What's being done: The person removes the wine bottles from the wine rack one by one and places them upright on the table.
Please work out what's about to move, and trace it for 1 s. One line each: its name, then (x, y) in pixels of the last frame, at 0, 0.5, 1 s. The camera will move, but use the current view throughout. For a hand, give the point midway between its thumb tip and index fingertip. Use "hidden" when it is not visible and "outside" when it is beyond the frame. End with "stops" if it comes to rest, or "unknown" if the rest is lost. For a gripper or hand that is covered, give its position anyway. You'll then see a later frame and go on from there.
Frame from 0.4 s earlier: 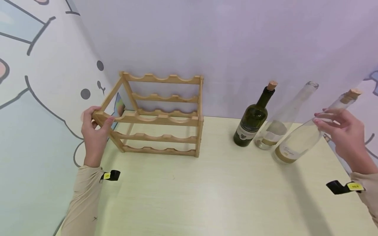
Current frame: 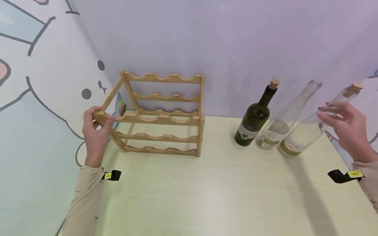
right hand: (326, 111) (330, 108) (339, 112)

